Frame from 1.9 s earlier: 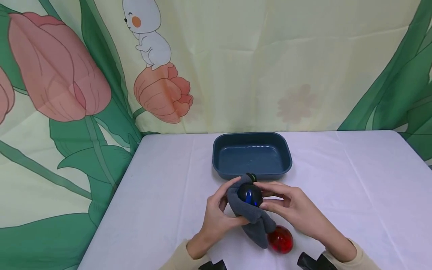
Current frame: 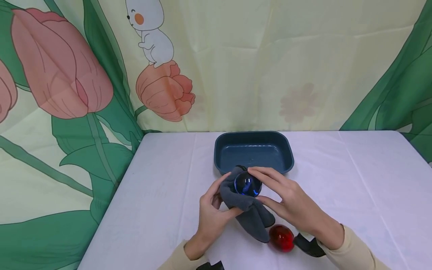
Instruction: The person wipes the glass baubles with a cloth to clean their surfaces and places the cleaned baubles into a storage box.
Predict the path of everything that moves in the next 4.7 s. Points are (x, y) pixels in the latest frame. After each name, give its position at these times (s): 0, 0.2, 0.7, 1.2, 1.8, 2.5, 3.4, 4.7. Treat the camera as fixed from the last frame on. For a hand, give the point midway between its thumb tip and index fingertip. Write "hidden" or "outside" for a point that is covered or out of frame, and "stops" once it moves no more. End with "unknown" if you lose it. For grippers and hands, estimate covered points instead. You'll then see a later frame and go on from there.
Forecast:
blue glass bauble: (248, 184) (248, 181) (249, 161) (243, 155) (239, 153) (239, 157) (240, 161) (234, 165)
dark gray cloth: (246, 207) (244, 206) (239, 207) (236, 209) (236, 210) stops
left hand: (240, 189) (238, 190) (236, 195) (235, 197) (235, 198) (236, 200) stops
right hand: (254, 186) (254, 183) (254, 166) (246, 158) (241, 154) (240, 157) (241, 158) (263, 165)

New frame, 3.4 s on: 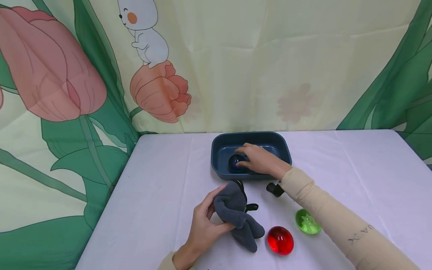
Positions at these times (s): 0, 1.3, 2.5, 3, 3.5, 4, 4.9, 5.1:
red glass bauble: (280, 241) (280, 241) (280, 241) (280, 241) (280, 241) (279, 240) (266, 202) (263, 198)
right hand: (238, 160) (260, 167) (275, 223) (279, 244) (278, 249) (278, 247) (266, 206) (263, 201)

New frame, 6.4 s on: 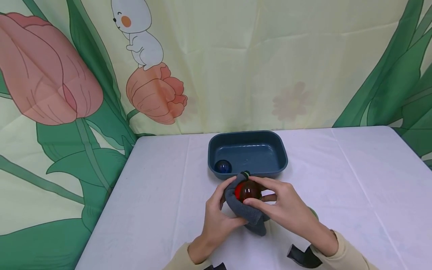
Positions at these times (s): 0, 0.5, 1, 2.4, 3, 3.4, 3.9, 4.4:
right hand: (248, 190) (253, 195) (255, 201) (253, 199) (254, 193) (253, 194) (255, 196) (255, 190)

